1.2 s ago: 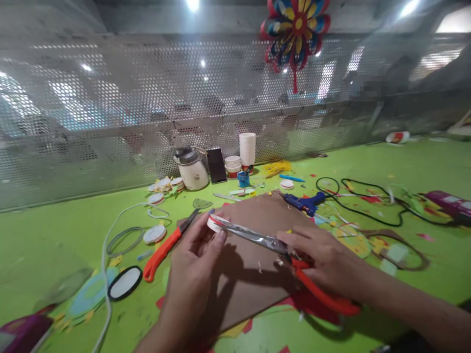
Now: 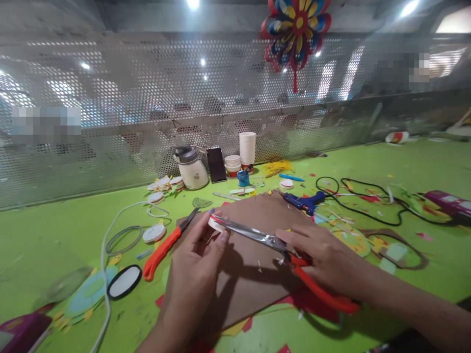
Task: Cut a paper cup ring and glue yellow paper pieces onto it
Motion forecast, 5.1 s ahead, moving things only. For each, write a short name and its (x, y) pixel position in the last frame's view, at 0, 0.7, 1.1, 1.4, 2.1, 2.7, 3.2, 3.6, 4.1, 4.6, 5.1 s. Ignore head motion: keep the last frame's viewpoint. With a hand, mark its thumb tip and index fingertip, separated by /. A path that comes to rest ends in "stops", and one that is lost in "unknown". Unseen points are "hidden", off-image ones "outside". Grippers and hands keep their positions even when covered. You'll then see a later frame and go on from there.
white paper cup base with red rim: (218, 224) (221, 223) (218, 222) (218, 222) (220, 224) (225, 224) (222, 222) (220, 225) (219, 230) (228, 220) (225, 220)
large scissors with red and yellow handles: (283, 249) (288, 245) (283, 248) (282, 248) (284, 248) (288, 237) (282, 229) stops
left hand: (232, 226)/(219, 209) (227, 227)/(212, 206) (226, 229)/(219, 208) (228, 225)/(218, 205) (231, 225)/(222, 210) (231, 228)/(222, 212) (231, 233)/(212, 210) (218, 225)/(216, 212) (213, 222)/(224, 221) (230, 218)/(227, 206) (238, 236)/(225, 203)
right hand: (296, 256)/(274, 239) (294, 255)/(276, 246) (293, 258)/(273, 241) (296, 257)/(274, 242) (299, 257)/(275, 238) (296, 245)/(280, 238) (287, 234)/(280, 225) (285, 236)/(279, 226) (282, 230)/(276, 223) (281, 233)/(277, 223) (284, 239)/(279, 226)

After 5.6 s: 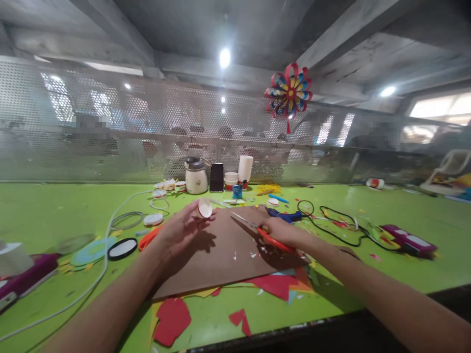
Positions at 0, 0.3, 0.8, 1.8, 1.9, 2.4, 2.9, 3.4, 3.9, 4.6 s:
white paper cup base with red rim: (205, 208) (202, 211) (200, 213) (200, 215) (202, 213) (205, 212) (208, 211) (205, 212) (203, 212) (211, 215)
large scissors with red and yellow handles: (259, 231) (263, 224) (262, 244) (263, 228) (263, 231) (265, 230) (264, 238) (263, 240) (261, 242) (268, 242)
left hand: (202, 203)/(209, 205) (196, 202)/(207, 211) (194, 204)/(205, 207) (194, 209)/(199, 209) (194, 207)/(199, 209) (210, 212)/(205, 202) (214, 216)/(211, 202) (202, 207)/(204, 201) (203, 214)/(205, 204) (212, 222)/(213, 202)
right hand: (258, 238)/(258, 235) (268, 237)/(256, 221) (258, 255)/(250, 247) (262, 234)/(251, 235) (262, 237)/(250, 239) (260, 235)/(252, 237) (258, 249)/(251, 240) (256, 252)/(250, 242) (255, 254)/(250, 247) (259, 254)/(259, 254)

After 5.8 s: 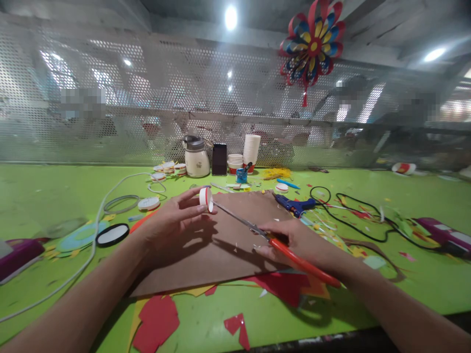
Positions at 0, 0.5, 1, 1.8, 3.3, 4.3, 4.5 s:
right hand: (260, 252)/(254, 240) (263, 252)/(260, 252) (278, 260)/(266, 259) (275, 264)/(252, 252) (269, 257)/(253, 247) stops

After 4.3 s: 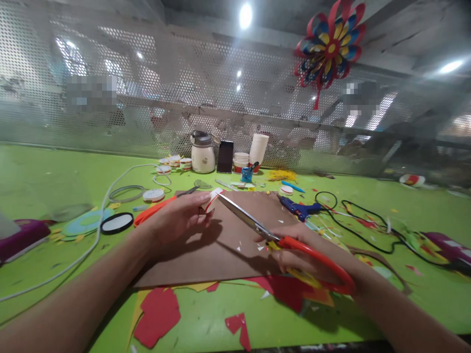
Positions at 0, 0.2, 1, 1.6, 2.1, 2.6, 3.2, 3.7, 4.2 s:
left hand: (213, 198)/(217, 201) (212, 197)/(216, 201) (213, 199)/(216, 203) (212, 199)/(217, 202) (214, 200)/(219, 200) (210, 201)/(216, 189) (207, 200)/(213, 184) (209, 200)/(216, 186) (212, 201)/(217, 188)
right hand: (275, 258)/(255, 247) (275, 260)/(255, 247) (277, 262)/(255, 248) (278, 260)/(256, 248) (278, 259)/(257, 250) (282, 258)/(259, 250) (282, 258)/(261, 255) (280, 259)/(265, 259) (280, 260)/(259, 255)

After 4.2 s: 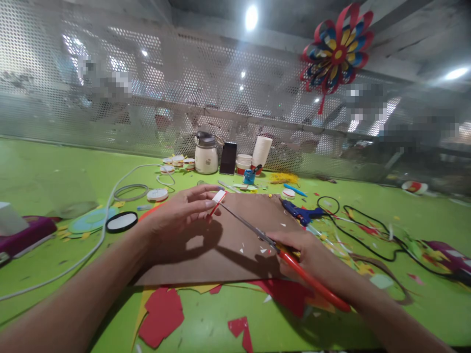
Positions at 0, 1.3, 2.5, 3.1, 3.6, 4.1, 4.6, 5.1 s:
right hand: (284, 264)/(263, 258) (276, 261)/(260, 260) (277, 261)/(265, 263) (282, 260)/(264, 258) (279, 265)/(261, 257) (279, 262)/(257, 250) (276, 253)/(260, 238) (279, 255)/(262, 240)

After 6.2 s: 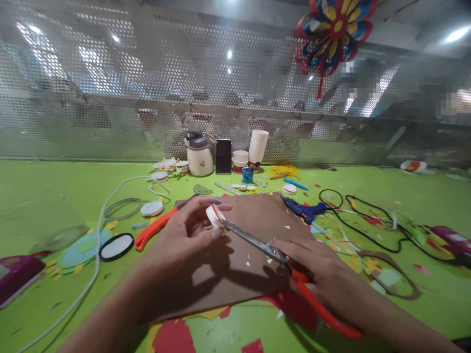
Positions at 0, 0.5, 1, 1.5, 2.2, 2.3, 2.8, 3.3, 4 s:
white paper cup base with red rim: (216, 217) (217, 218) (217, 217) (217, 218) (218, 220) (218, 220) (211, 214) (208, 208) (202, 226)
large scissors with red and yellow handles: (288, 263) (287, 264) (287, 262) (287, 262) (287, 263) (287, 263) (289, 249) (285, 255) (294, 273)
left hand: (227, 226)/(225, 207) (226, 226)/(225, 208) (225, 225)/(223, 207) (225, 226)/(225, 207) (227, 226)/(225, 208) (226, 226)/(225, 209) (219, 218)/(210, 199) (214, 212)/(209, 191) (208, 212)/(217, 217)
right hand: (288, 272)/(267, 252) (287, 273)/(269, 253) (292, 271)/(269, 251) (291, 270)/(269, 250) (290, 273)/(270, 250) (290, 273)/(270, 251) (296, 264)/(271, 253) (285, 261)/(262, 249) (293, 286)/(277, 288)

